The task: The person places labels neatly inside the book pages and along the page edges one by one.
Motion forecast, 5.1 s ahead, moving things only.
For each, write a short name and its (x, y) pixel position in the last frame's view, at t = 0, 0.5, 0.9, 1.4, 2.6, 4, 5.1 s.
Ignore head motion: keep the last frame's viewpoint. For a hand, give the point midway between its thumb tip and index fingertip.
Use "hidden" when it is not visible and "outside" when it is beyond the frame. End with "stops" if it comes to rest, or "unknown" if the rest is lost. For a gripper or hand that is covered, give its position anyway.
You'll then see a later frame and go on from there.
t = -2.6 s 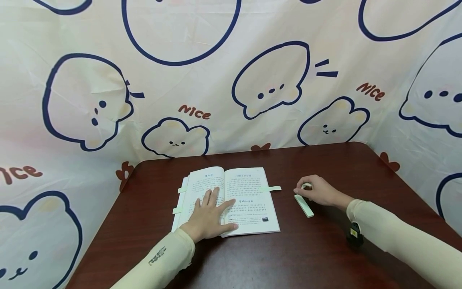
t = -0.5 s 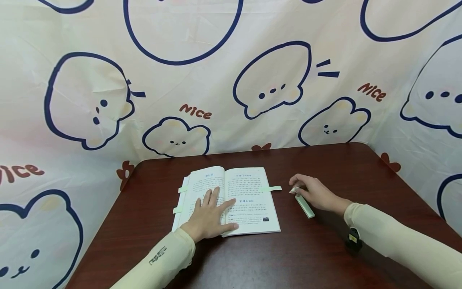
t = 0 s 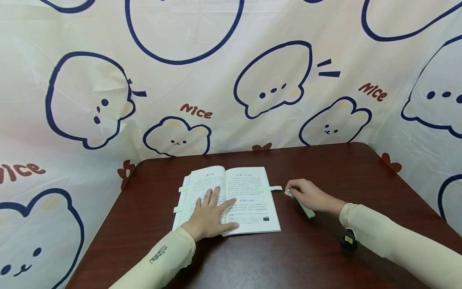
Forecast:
pale green sticky label: (289, 193) (285, 192) (284, 193) (277, 198) (272, 200) (267, 204) (267, 205)
right hand: (284, 192) (281, 192) (280, 194) (274, 198) (262, 203) (260, 206) (264, 209)

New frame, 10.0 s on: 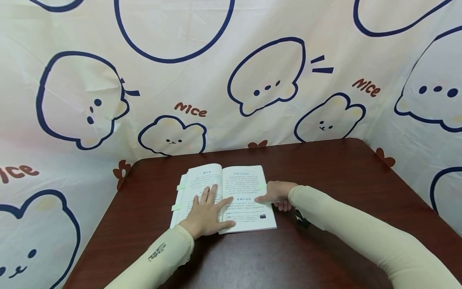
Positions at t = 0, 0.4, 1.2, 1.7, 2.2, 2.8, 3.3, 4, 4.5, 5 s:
right hand: (259, 202) (258, 202) (263, 203) (265, 203) (268, 203) (261, 205) (264, 206) (269, 205) (270, 205) (259, 205)

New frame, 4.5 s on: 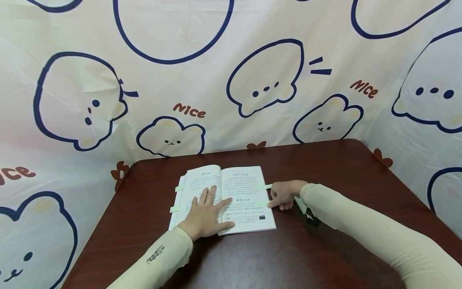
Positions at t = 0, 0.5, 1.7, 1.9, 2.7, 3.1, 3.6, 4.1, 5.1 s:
right hand: (269, 206) (259, 206) (266, 205) (266, 205) (267, 207) (266, 207) (267, 208) (268, 206) (273, 199)

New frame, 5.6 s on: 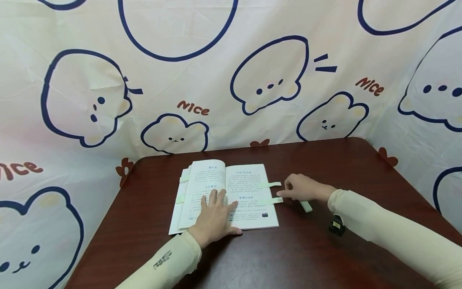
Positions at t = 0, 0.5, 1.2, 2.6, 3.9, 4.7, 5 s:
left hand: (236, 217) (236, 217) (236, 217) (234, 215) (192, 190) (176, 194) (177, 191)
right hand: (279, 196) (280, 198) (281, 201) (274, 214) unknown

